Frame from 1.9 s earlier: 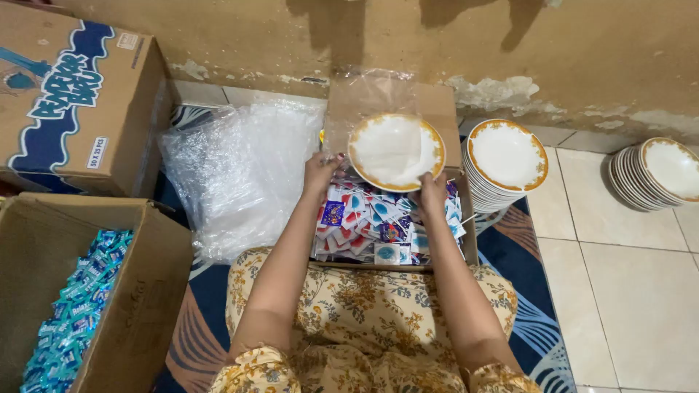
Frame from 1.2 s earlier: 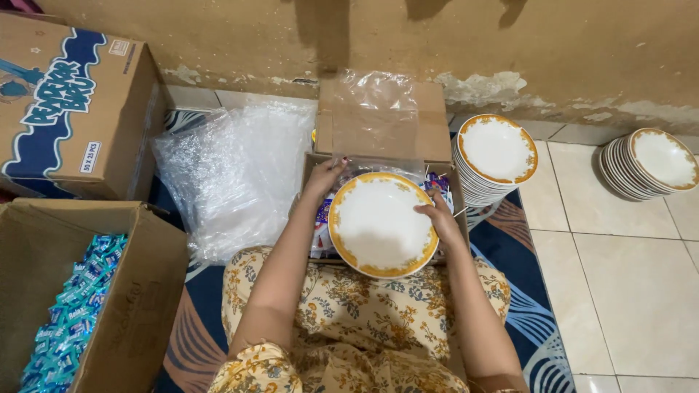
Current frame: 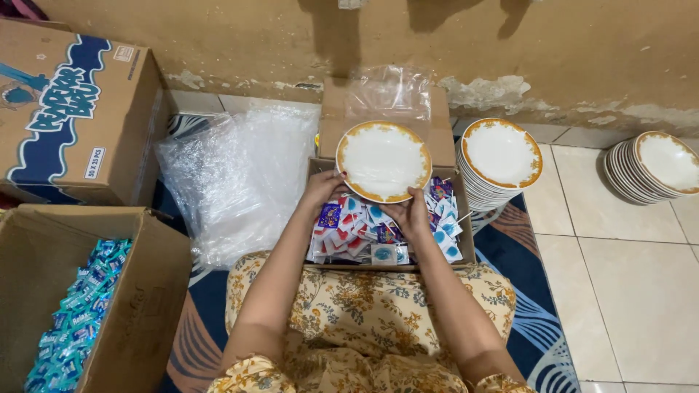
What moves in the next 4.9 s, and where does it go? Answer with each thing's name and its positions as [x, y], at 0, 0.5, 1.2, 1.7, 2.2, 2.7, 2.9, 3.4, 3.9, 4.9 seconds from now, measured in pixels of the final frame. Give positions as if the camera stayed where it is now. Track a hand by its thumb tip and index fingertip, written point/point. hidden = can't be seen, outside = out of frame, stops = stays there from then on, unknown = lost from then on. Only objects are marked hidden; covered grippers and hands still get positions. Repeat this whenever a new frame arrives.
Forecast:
white plate with orange floral rim: [383, 162] [385, 147] [387, 143] [392, 135] [391, 130] stops
clear plastic bag: [386, 129] [381, 130] [387, 138] [389, 140] [391, 136] [389, 138] [390, 139] [389, 146] [393, 153] [391, 141]
left hand: [348, 172]/[347, 173] [349, 190]/[350, 188] [346, 193]/[346, 194] [346, 203]/[345, 199] [338, 168]/[348, 178] [348, 196]/[350, 194] [346, 198]/[344, 193] [356, 204]/[342, 187] [351, 196]/[353, 189] [344, 172]/[349, 176]
right hand: [412, 185]/[401, 189] [400, 174]/[388, 183] [402, 168]/[405, 169] [401, 160]/[414, 160] [402, 155]/[409, 160] [387, 150]/[393, 159] [404, 153]/[418, 156] [372, 166]/[384, 165] [425, 220]/[447, 218] [425, 183]/[430, 190]

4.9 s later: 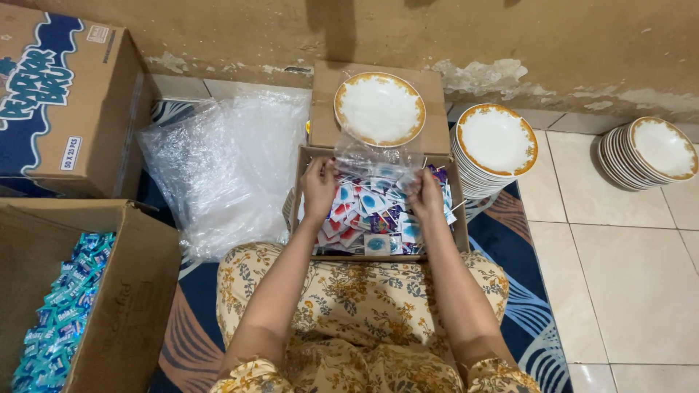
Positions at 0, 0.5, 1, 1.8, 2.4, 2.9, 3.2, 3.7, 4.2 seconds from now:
left hand: [331, 161]/[336, 165] [337, 145]/[340, 151] [336, 162]/[340, 150] [344, 172]/[344, 172] [368, 181]/[353, 145] [334, 161]/[333, 150] [327, 172]/[326, 159] [337, 173]/[339, 171] [329, 142]/[336, 151]
right hand: [415, 171]/[420, 179] [442, 150]/[435, 158] [420, 178]/[425, 167] [419, 177]/[418, 183] [408, 190]/[422, 161] [431, 177]/[439, 169] [419, 191]/[425, 178] [419, 167]/[417, 168] [426, 160]/[424, 163]

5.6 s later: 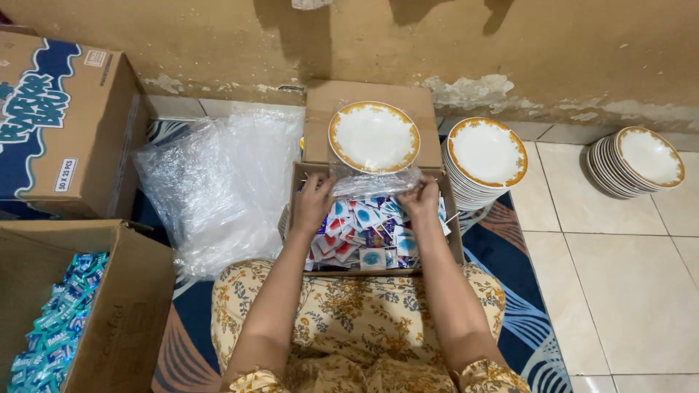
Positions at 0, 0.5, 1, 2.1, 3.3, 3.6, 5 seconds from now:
white plate with orange floral rim: [374, 138] [373, 142] [374, 146] [369, 152] [369, 144] stops
left hand: [333, 195]/[335, 179] [327, 161]/[331, 162] [352, 186]/[340, 170] [336, 175]/[340, 176] [355, 176]/[352, 150] [326, 187]/[334, 172] [336, 219]/[338, 206]
right hand: [418, 174]/[416, 175] [406, 171]/[404, 172] [404, 171]/[414, 172] [416, 172]/[411, 169] [384, 178]/[396, 147] [414, 187]/[414, 180] [403, 194]/[399, 191]

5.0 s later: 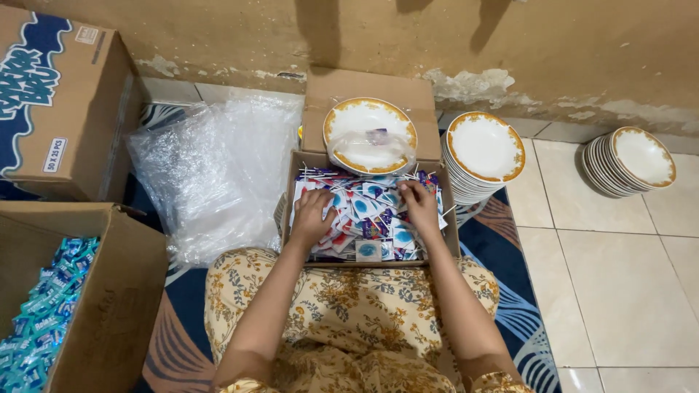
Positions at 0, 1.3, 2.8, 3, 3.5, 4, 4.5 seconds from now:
purple-wrapped lollipop: hidden [385, 166] [374, 149] [374, 149] hidden hidden hidden
purple-wrapped lollipop: hidden hidden [408, 188] [386, 165] [367, 147] stops
purple-wrapped lollipop: hidden hidden hidden hidden hidden [346, 210] [362, 179]
left hand: [333, 209]/[335, 197] [331, 209]/[334, 199] [330, 203]/[326, 202] [327, 204]/[322, 203] [339, 211]/[340, 206] [345, 214]/[342, 210] [347, 214]/[341, 204]
right hand: [401, 186]/[397, 183] [396, 170]/[396, 167] [403, 190]/[410, 183] [387, 170]/[393, 167] [364, 210]/[365, 193] [367, 212]/[365, 207] [391, 185]/[391, 184]

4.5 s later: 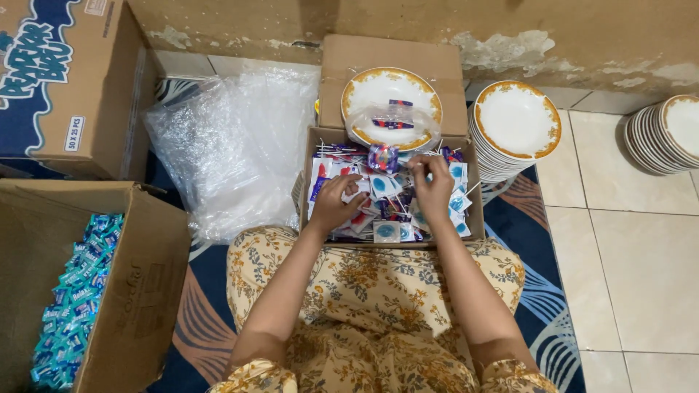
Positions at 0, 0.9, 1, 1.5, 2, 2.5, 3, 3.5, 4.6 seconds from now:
purple-wrapped lollipop: [382, 157] [396, 128] [396, 128] [396, 128] hidden hidden hidden hidden hidden
purple-wrapped lollipop: hidden hidden hidden [398, 152] [380, 128] [379, 93] stops
purple-wrapped lollipop: hidden hidden hidden [343, 176] [338, 177] [340, 177] [358, 173] [400, 128] hidden
left hand: [367, 195]/[360, 184] [368, 198]/[370, 186] [363, 190]/[367, 183] [343, 180]/[340, 173] [338, 179]/[339, 165] [339, 178]/[315, 149] [350, 180]/[348, 175] [371, 206]/[379, 185] [343, 180]/[344, 163]
right hand: [414, 163]/[413, 163] [391, 196]/[392, 183] [394, 192]/[395, 183] [419, 150]/[421, 150] [381, 145]/[385, 139] [369, 131]/[376, 126] [363, 179]/[369, 167] [391, 147]/[391, 135] [403, 158]/[399, 155]

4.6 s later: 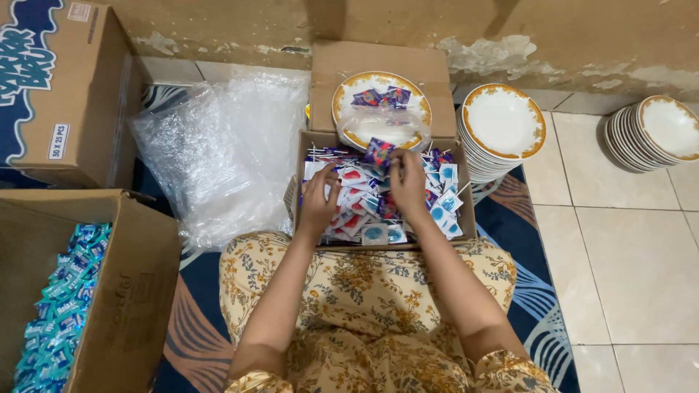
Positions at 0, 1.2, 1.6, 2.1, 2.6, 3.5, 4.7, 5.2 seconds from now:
purple-wrapped lollipop: [380, 153] [370, 123] [370, 123] hidden hidden hidden hidden hidden
purple-wrapped lollipop: hidden [366, 167] [367, 157] [376, 123] [379, 123] [377, 122] hidden hidden
purple-wrapped lollipop: hidden hidden hidden hidden hidden hidden [366, 173] [395, 138]
left hand: [336, 183]/[336, 166] [366, 184]/[369, 177] [363, 166]/[362, 154] [393, 143]/[389, 125] [407, 167]/[394, 135] [419, 196]/[418, 185] [356, 184]/[358, 168] [385, 145]/[397, 130]
right hand: [394, 160]/[390, 158] [381, 159]/[378, 152] [407, 184]/[413, 165] [413, 186]/[416, 171] [428, 188]/[435, 164] [428, 187]/[430, 168] [431, 152]/[420, 150] [430, 175]/[428, 173]

